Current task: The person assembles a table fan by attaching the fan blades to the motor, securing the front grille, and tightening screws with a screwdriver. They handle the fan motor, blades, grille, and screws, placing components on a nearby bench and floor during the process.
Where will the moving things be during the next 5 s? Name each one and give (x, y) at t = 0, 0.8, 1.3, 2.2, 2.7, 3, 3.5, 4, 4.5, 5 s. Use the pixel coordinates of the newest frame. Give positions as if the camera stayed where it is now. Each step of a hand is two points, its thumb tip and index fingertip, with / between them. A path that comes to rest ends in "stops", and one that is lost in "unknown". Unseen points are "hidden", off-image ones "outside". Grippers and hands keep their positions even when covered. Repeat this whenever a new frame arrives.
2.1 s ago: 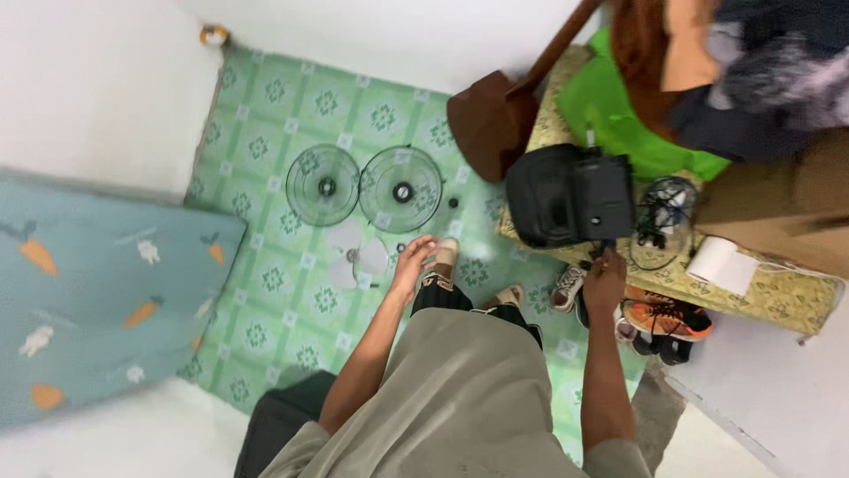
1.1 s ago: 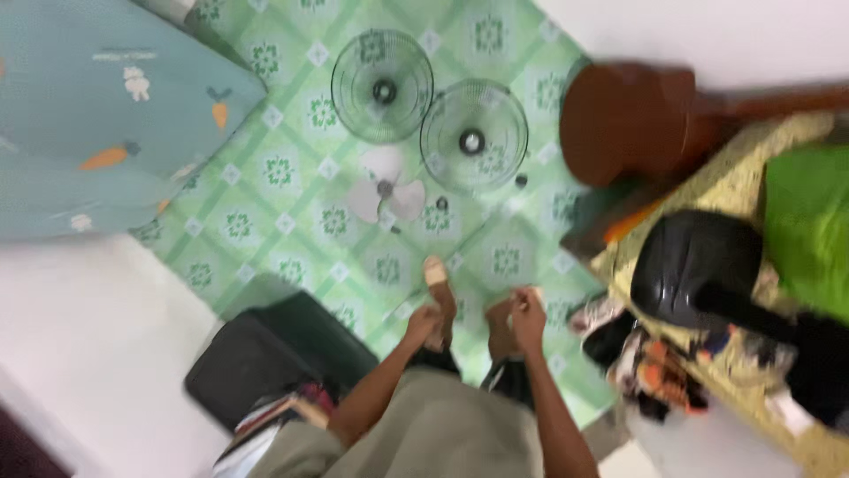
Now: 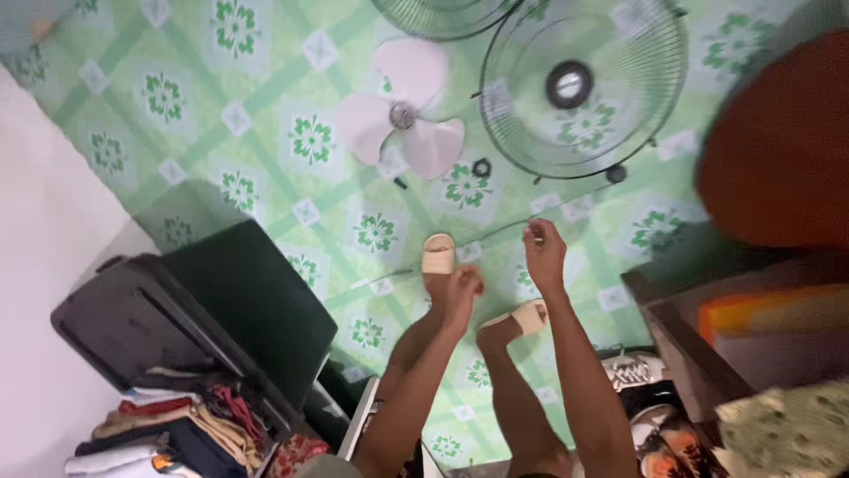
small black oscillation knob: (401, 183) (395, 185) (452, 190) outside hidden hidden hidden hidden hidden hidden
left hand: (480, 275)/(482, 270) (388, 237)/(383, 231) (400, 242)/(392, 230) outside unknown
right hand: (527, 231)/(531, 223) (404, 200)/(395, 189) (448, 200)/(462, 185) outside outside unknown

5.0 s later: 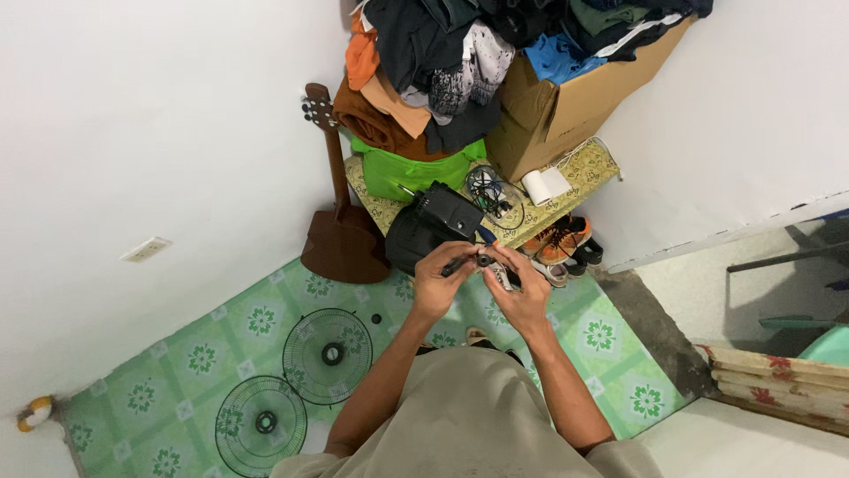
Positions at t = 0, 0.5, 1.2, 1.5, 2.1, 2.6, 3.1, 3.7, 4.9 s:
small black oscillation knob: (483, 259) (481, 256) (456, 223) hidden hidden hidden hidden hidden hidden
left hand: (475, 264)/(475, 247) (470, 263)/(468, 252) (439, 232)/(407, 219) (446, 224)/(408, 225) (453, 219)/(421, 219) (411, 203)/(392, 201) (409, 204)/(415, 205) (413, 235)/(423, 230) (426, 241)/(442, 238)
right hand: (485, 267)/(502, 243) (480, 266)/(487, 246) (460, 229)/(460, 214) (463, 223)/(471, 198) (461, 226)/(474, 205) (480, 226)/(486, 218) (482, 217)/(485, 205) (480, 179)/(472, 181) (458, 161)/(448, 164)

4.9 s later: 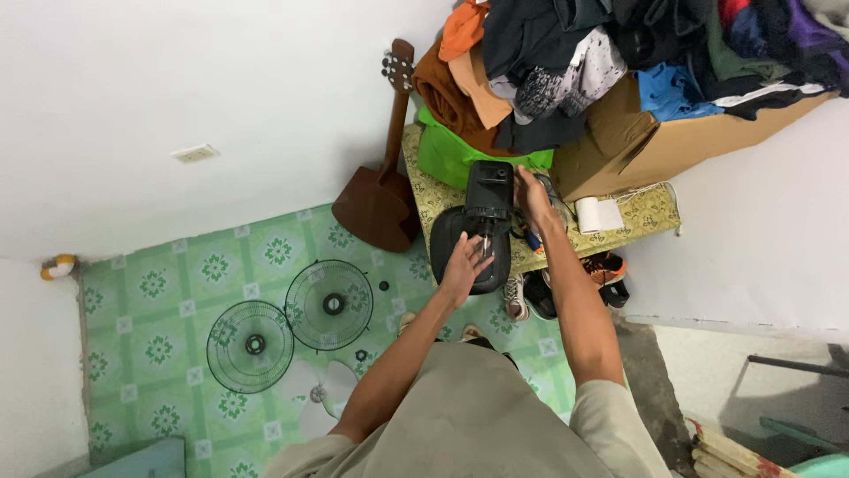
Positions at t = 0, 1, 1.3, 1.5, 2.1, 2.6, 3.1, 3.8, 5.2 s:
rear wire fan grille with open hub: (251, 345) (251, 345) (251, 345) (251, 345) (251, 345) (251, 345) (251, 345) (250, 348) (315, 331)
left hand: (463, 237)/(478, 238) (378, 292)/(398, 267) (319, 382)/(327, 357) (290, 433)/(297, 404) (265, 471)/(275, 450) (323, 432)/(330, 417) (317, 419)/(321, 405) (283, 439)/(287, 425) (320, 399)/(307, 376)
right hand: (522, 166)/(509, 166) (512, 270)/(486, 261) (429, 297)/(415, 290) (394, 314)/(384, 312) (337, 359)/(335, 357) (323, 353)/(326, 353) (303, 355)/(305, 352) (289, 353)/(290, 354) (396, 382)/(401, 359)

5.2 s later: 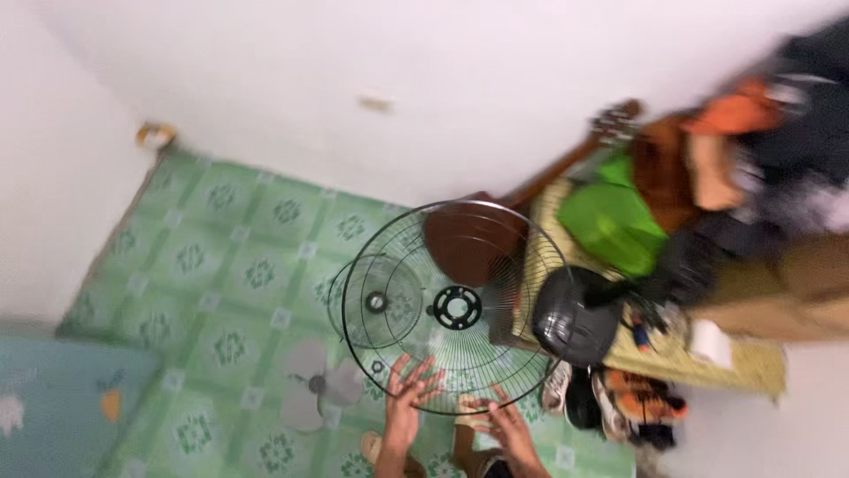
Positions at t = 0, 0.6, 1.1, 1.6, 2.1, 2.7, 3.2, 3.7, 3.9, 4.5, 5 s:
rear wire fan grille with open hub: (458, 307) (695, 324) (700, 319) (685, 314) (709, 315) (695, 310) (703, 298) (708, 291) (709, 289) (702, 288) (691, 294)
left hand: (421, 379)/(409, 349) (571, 347)/(567, 315) (589, 325)/(589, 304) (582, 302)/(587, 289) (592, 300)/(595, 292) (588, 296)/(587, 285) (590, 266)/(592, 268) (593, 265)/(593, 267) (595, 264)/(597, 266) (593, 261)/(593, 264) (583, 264)/(581, 264)
right hand: (494, 403)/(495, 384) (728, 419)/(726, 401) (766, 427)/(780, 426) (804, 385)/outside (797, 382)/(800, 374) (775, 374)/(777, 368) (785, 355)/(785, 352) (800, 342)/(801, 338) (804, 341)/(804, 336) (797, 338)/(812, 336) (779, 348)/(792, 351)

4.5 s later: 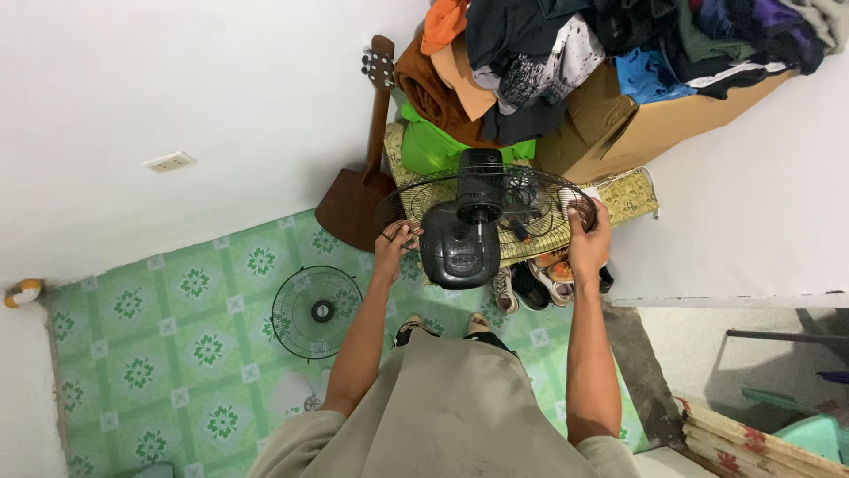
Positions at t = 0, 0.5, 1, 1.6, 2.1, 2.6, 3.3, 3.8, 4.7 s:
left hand: (406, 224)/(412, 224) (403, 229)/(405, 227) (404, 232)/(404, 226) (372, 248)/(376, 237) (334, 314)/(359, 288) (325, 415)/(335, 381) (324, 452)/(331, 435) (350, 434)/(357, 419) (330, 417)/(335, 405)
right hand: (572, 211)/(584, 201) (565, 225)/(578, 219) (561, 228)/(573, 225) (574, 274)/(602, 267) (530, 294)/(497, 273) (419, 331)/(405, 325) (355, 376)/(352, 373) (349, 370)/(348, 365) (357, 365)/(340, 360)

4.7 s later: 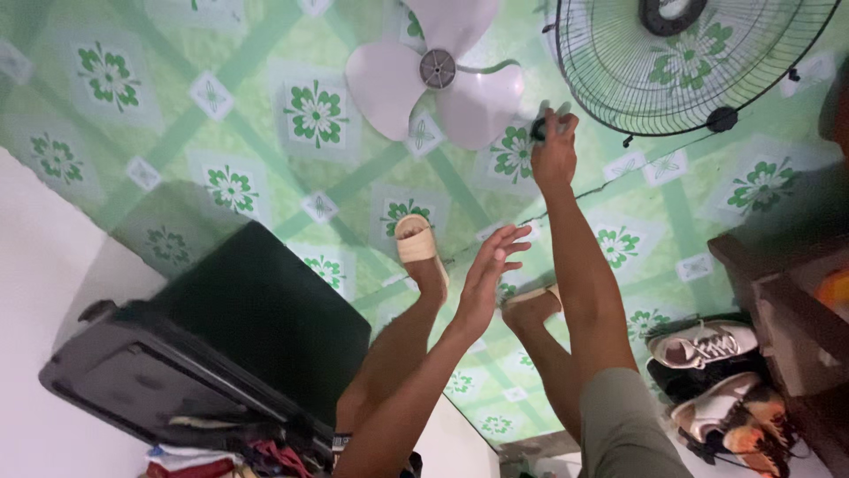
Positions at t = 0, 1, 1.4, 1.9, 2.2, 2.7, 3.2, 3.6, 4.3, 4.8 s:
black plastic locking ring: (541, 129) outside hidden hidden hidden hidden hidden hidden hidden hidden
left hand: (500, 251)/(513, 224) (641, 451)/(655, 408) unknown
right hand: (540, 149)/(548, 110) outside unknown

